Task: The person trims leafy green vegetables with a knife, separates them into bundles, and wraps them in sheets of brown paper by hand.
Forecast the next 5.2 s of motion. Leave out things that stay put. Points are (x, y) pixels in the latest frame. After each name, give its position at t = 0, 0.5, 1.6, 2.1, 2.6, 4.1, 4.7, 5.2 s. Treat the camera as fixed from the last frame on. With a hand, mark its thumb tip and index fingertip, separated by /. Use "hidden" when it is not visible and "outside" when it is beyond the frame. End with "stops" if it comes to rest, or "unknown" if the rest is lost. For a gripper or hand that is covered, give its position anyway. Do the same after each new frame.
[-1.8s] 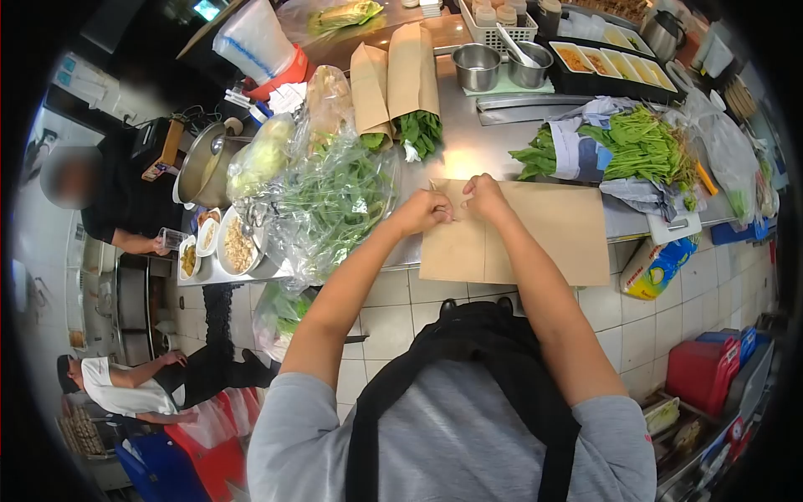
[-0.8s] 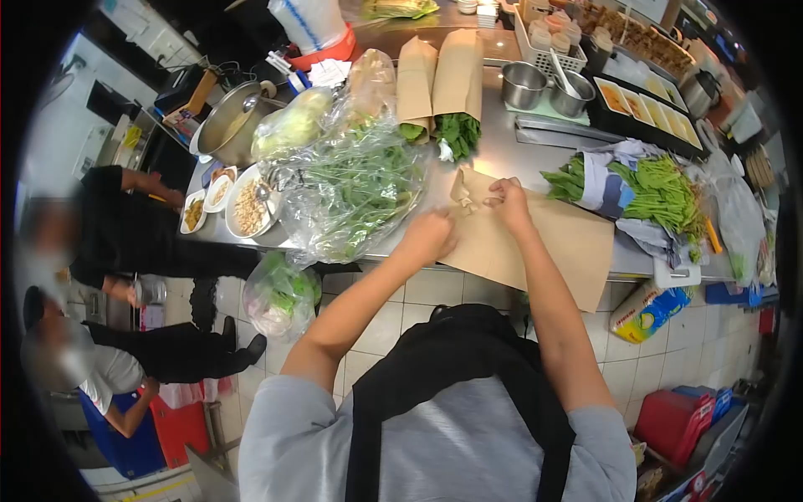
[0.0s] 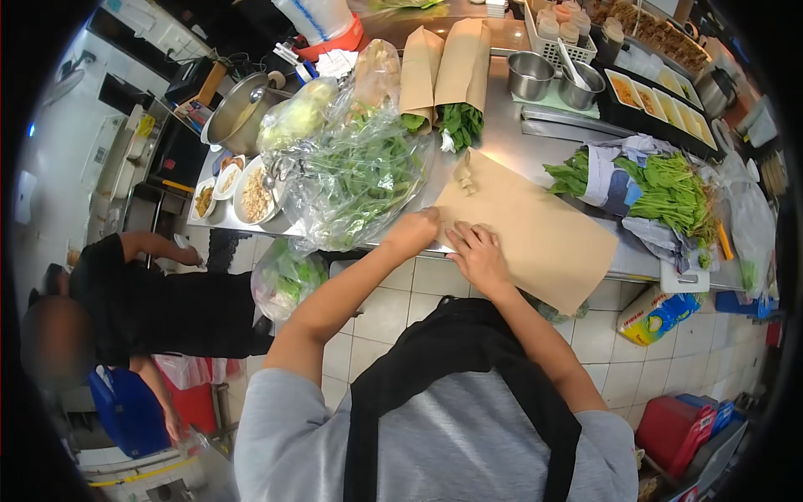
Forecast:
left hand: (430, 229)/(432, 225) (439, 230)/(441, 226) (436, 223)/(433, 217) (430, 233)/(428, 227) (437, 208)/(433, 195) (485, 219)/(494, 202) (455, 197)/(458, 180) (457, 164)/(453, 160)
right hand: (452, 257)/(452, 231) (457, 259)/(456, 237) (457, 251)/(457, 230) (456, 251)/(457, 230) (458, 249)/(461, 229) (466, 236)/(475, 218) (472, 225)/(478, 206) (476, 224)/(478, 202)

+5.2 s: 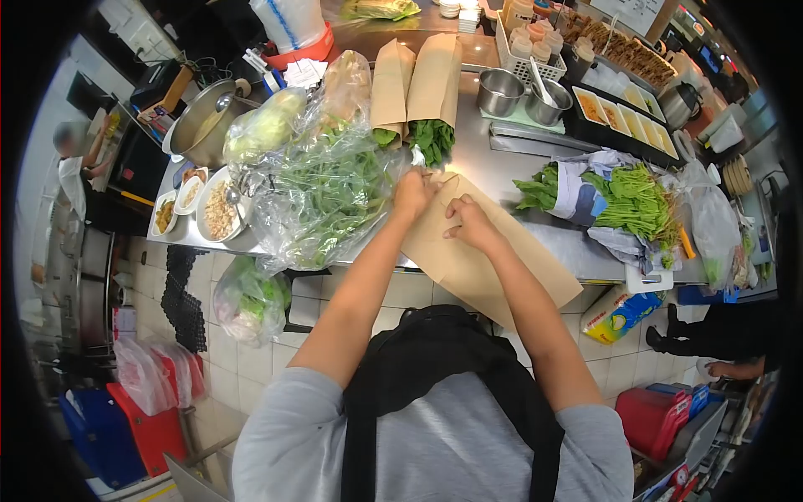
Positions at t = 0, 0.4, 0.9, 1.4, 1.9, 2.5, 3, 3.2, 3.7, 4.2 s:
left hand: (429, 181)/(425, 176) (421, 223)/(429, 210) (420, 224)/(427, 211) (428, 225)/(431, 210) (431, 226)/(433, 209) (433, 225)/(434, 211) (467, 205)/(467, 211) (464, 210)/(465, 214) (462, 207)/(462, 211) (461, 205)/(462, 207)
right hand: (448, 239)/(450, 218) (444, 240)/(440, 226) (454, 240)/(461, 228) (441, 259)/(448, 261) (463, 261)/(468, 271) (462, 243)/(479, 233) (468, 235)/(472, 236) (479, 241)/(479, 244) (488, 239)/(492, 242) (498, 240)/(502, 242)

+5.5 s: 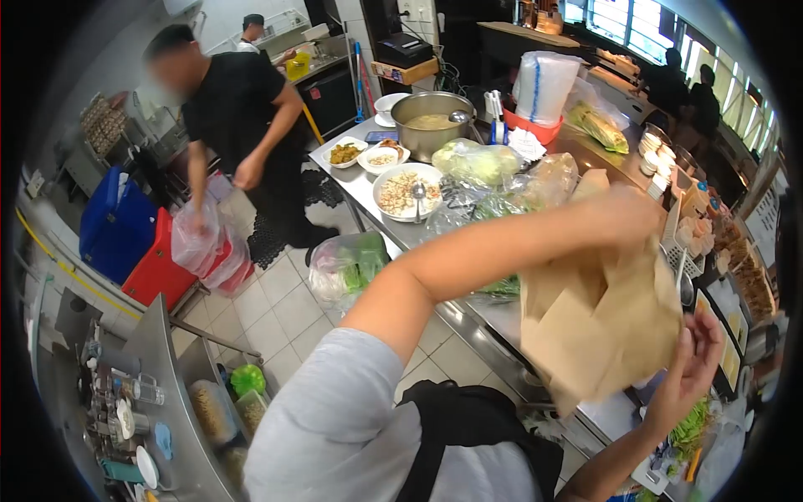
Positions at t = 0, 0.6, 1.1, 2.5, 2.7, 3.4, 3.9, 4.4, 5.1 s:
brown paper sheet: (600, 320) (619, 291) (625, 305) (595, 277) (599, 281) (646, 292) stops
bunch of trimmed leafy greens: (686, 429) (686, 429) (686, 429) (686, 429) (686, 429) (686, 429) (725, 386) (722, 397) (716, 398)
newspaper wrapping: (654, 380) (654, 380) (654, 380) (654, 380) (654, 380) (656, 382) (653, 412) (656, 423) (669, 426)
left hand: (628, 246)/(626, 239) (575, 388)/(588, 373) (592, 269)/(595, 274) (568, 344)/(583, 320) (570, 339)/(581, 319) (672, 330)/(668, 328) (671, 402)/(693, 386) (664, 400)/(693, 379) (656, 409)/(685, 409)
right hand: (671, 339)/(684, 318) (612, 309)/(609, 291) (632, 354)/(635, 337) (599, 337)/(613, 333) (626, 368)/(628, 369) (662, 383)/(667, 387) (624, 423)/(629, 423) (647, 430)/(653, 429) (647, 425)/(657, 421)

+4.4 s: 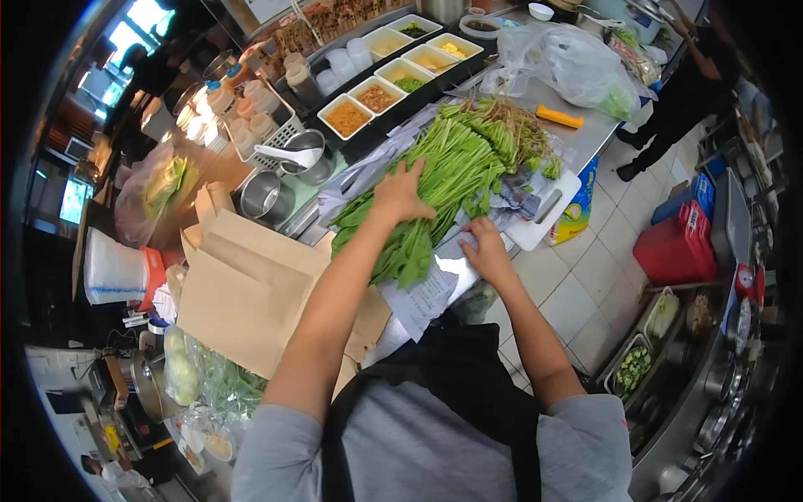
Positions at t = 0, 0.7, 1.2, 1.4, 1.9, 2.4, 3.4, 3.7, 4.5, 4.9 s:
bunch of trimmed leafy greens: (424, 195) (412, 196) (406, 181) (405, 179) (397, 176) (412, 197) (393, 184) (408, 190) (401, 182) (393, 173)
newspaper wrapping: (445, 264) (456, 258) (480, 207) (480, 207) (480, 207) (480, 207) (480, 207) (480, 207) (480, 207) (445, 215)
left hand: (428, 218)/(419, 154) (441, 224)/(458, 174) (413, 199)/(428, 137) (411, 196)/(425, 136) (409, 195)/(418, 133) (412, 124)/(402, 139) (429, 134)/(425, 135) (445, 165)/(431, 141) (426, 171)/(420, 134) (414, 161)/(411, 134)
right hand: (465, 241)/(468, 229) (460, 237)/(459, 220) (448, 217)/(453, 205) (448, 173)/(441, 178) (419, 145)/(431, 146) (441, 172)/(442, 174) (398, 157)/(447, 152) (441, 179)/(446, 175) (459, 176)/(457, 169) (437, 180)/(434, 170)

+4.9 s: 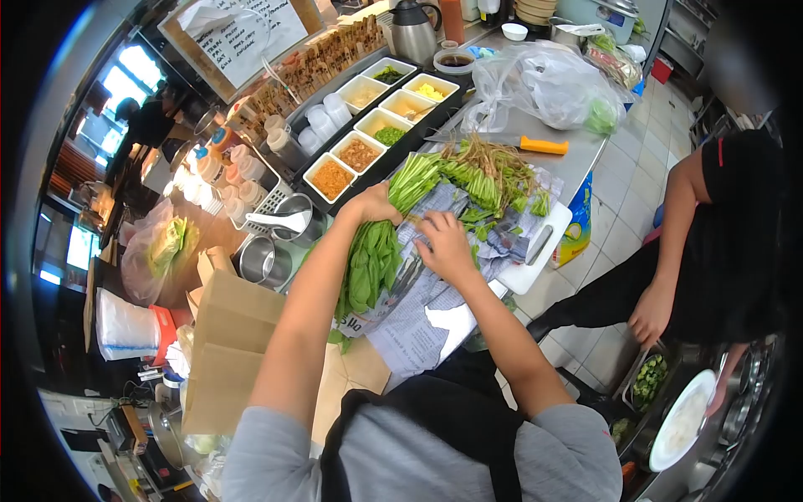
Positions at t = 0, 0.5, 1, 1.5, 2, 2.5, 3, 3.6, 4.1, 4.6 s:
bunch of trimmed leafy greens: (383, 228) (376, 223) (379, 229) (381, 229) (387, 234) (386, 251) (389, 252) (392, 249) stops
newspaper wrapping: (424, 286) (407, 276) (408, 274) (422, 276) (426, 277) (433, 289) (439, 298) (442, 292) (433, 280) (433, 280)
left hand: (398, 221)/(393, 191) (393, 219)/(395, 196) (396, 222)/(394, 196) (392, 216)/(396, 195) (396, 220)/(397, 194) (419, 243)/(398, 189) (446, 263)/(409, 188) (428, 251)/(404, 185) (413, 240)/(397, 179) (413, 237)/(399, 180)
right hand: (420, 240)/(417, 230) (427, 238)/(421, 235) (436, 264)/(432, 242) (423, 228)/(427, 223) (463, 247)/(470, 239) (468, 230)/(471, 222) (460, 249)/(470, 236) (512, 247)/(515, 250) (434, 233)/(428, 242) (413, 232)/(421, 233)

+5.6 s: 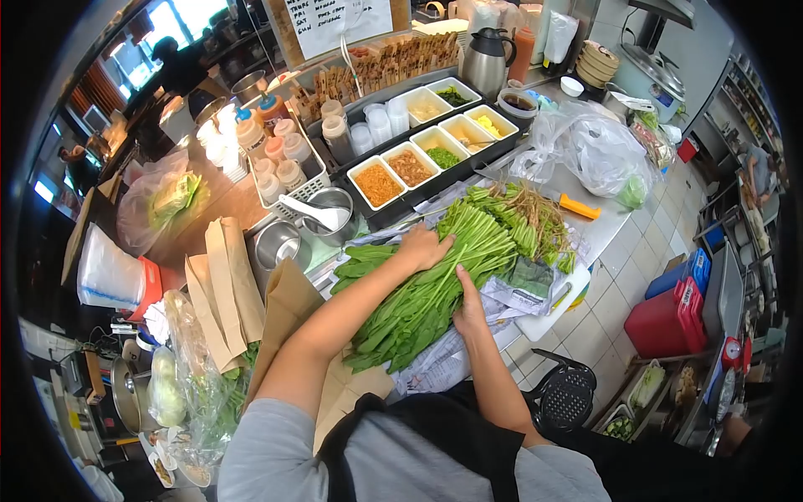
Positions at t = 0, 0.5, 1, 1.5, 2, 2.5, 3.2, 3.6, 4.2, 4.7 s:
bunch of trimmed leafy greens: (424, 284) (430, 290) (424, 286) (394, 273) (422, 283) (393, 275) (420, 279) (405, 274) (373, 289) (339, 359)
left hand: (453, 237)/(431, 243) (457, 235)/(433, 245) (445, 234)/(446, 242) (388, 218)/(400, 211) (441, 224)/(449, 232) (362, 210)/(394, 216) (444, 230)/(441, 237) (413, 218)/(419, 224) (369, 216)/(396, 203) (342, 293)/(371, 300)
right hand: (459, 268)/(452, 265) (474, 274)/(460, 267) (453, 265)/(446, 259) (397, 251)/(428, 239) (446, 254)/(450, 246) (393, 245)/(426, 234) (445, 246)/(452, 241) (415, 238)/(437, 236) (369, 262)/(389, 218) (352, 312)/(350, 301)

